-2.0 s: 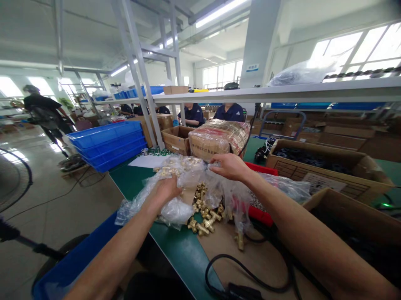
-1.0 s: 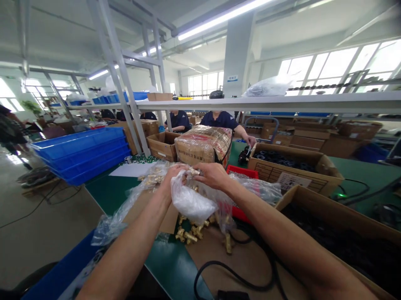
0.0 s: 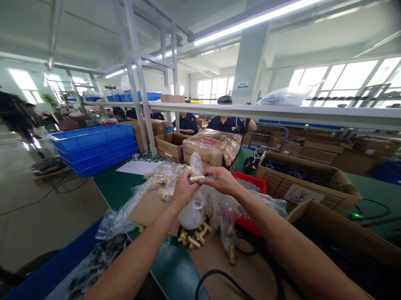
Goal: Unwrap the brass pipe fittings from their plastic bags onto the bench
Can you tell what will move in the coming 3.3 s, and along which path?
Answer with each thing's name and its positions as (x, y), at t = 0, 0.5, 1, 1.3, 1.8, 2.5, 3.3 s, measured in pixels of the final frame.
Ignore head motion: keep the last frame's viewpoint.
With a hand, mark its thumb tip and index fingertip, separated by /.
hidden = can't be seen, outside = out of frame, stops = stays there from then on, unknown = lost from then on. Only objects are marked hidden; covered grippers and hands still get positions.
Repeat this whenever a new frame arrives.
small stuffed whitish plastic bag: (192, 212) (187, 223) (183, 212) (184, 202) (184, 190) (150, 206) (165, 190)
crumpled clear plastic wrapping: (224, 208) (220, 209) (219, 194) (220, 197) (225, 189) (227, 176) (231, 183)
brass tee pipe fitting: (197, 178) (199, 181) (202, 177) (201, 178) (201, 168) hidden hidden
left hand: (202, 181)/(194, 178) (195, 178)/(194, 191) (191, 173)/(191, 174) (199, 176)/(199, 177) (199, 158)/(198, 163) (166, 187)/(162, 184) (177, 169)/(176, 171)
right hand: (200, 181)/(202, 180) (199, 185)/(197, 178) (203, 169)/(204, 170) (203, 166)/(205, 167) (212, 165)/(215, 157) (234, 155)/(231, 147) (232, 156)/(232, 157)

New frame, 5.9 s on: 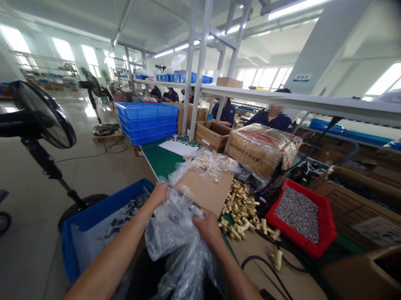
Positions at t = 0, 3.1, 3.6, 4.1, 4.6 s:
crumpled clear plastic wrapping: (179, 240) outside outside outside outside
left hand: (172, 193)/(173, 192) outside outside outside outside
right hand: (196, 218)/(196, 222) outside outside outside outside

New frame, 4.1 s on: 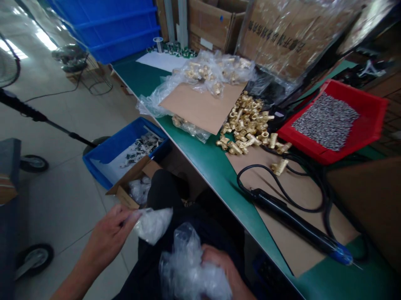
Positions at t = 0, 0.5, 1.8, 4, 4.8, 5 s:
small stuffed whitish plastic bag: (154, 224) hidden hidden (173, 196) stops
crumpled clear plastic wrapping: (191, 268) (184, 232) (177, 229) (184, 235) (181, 233) (181, 234)
left hand: (140, 217)/(141, 222) (163, 211)/(162, 212) (171, 206)/(174, 208) (179, 217)/(180, 215) (172, 217)/(171, 218) (166, 208)/(167, 211)
right hand: (198, 284)/(201, 282) (181, 249)/(180, 211) (184, 232)/(178, 230) (183, 217)/(182, 220) (177, 223)/(177, 218) (179, 225)/(177, 221)

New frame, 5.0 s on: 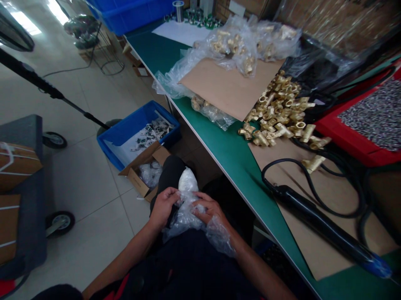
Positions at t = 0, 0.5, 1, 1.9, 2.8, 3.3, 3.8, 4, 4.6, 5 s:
small stuffed whitish plastic bag: (187, 181) (188, 184) (196, 186) (195, 179) (192, 179) (193, 179) (187, 175) (189, 178) stops
crumpled clear plastic wrapping: (194, 220) (193, 221) (192, 219) (201, 210) (196, 201) (180, 193) (176, 201) (183, 200) (178, 188) (175, 188)
left hand: (180, 193)/(180, 197) (176, 179)/(178, 181) (189, 187)/(189, 189) (198, 211)/(197, 204) (194, 210)/(191, 203) (172, 194)/(171, 193) unknown
right hand: (192, 211)/(191, 207) (193, 214)/(191, 211) (195, 205)/(194, 206) (204, 197)/(202, 194) (197, 189)/(197, 189) (187, 205)/(187, 195) (184, 198)/(185, 195) (192, 188)/(190, 188) (188, 192)/(187, 184) (179, 192)/(181, 185)

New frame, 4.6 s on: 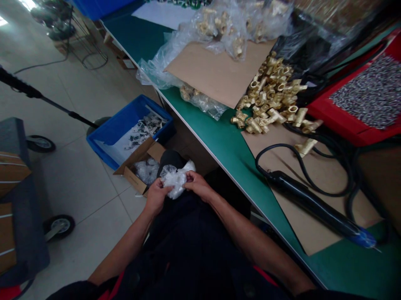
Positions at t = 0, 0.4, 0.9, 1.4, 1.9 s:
right hand: (184, 186)/(182, 178) (175, 186)/(177, 179) (183, 181)/(183, 177) (179, 183)/(171, 170) (181, 183)/(178, 177)

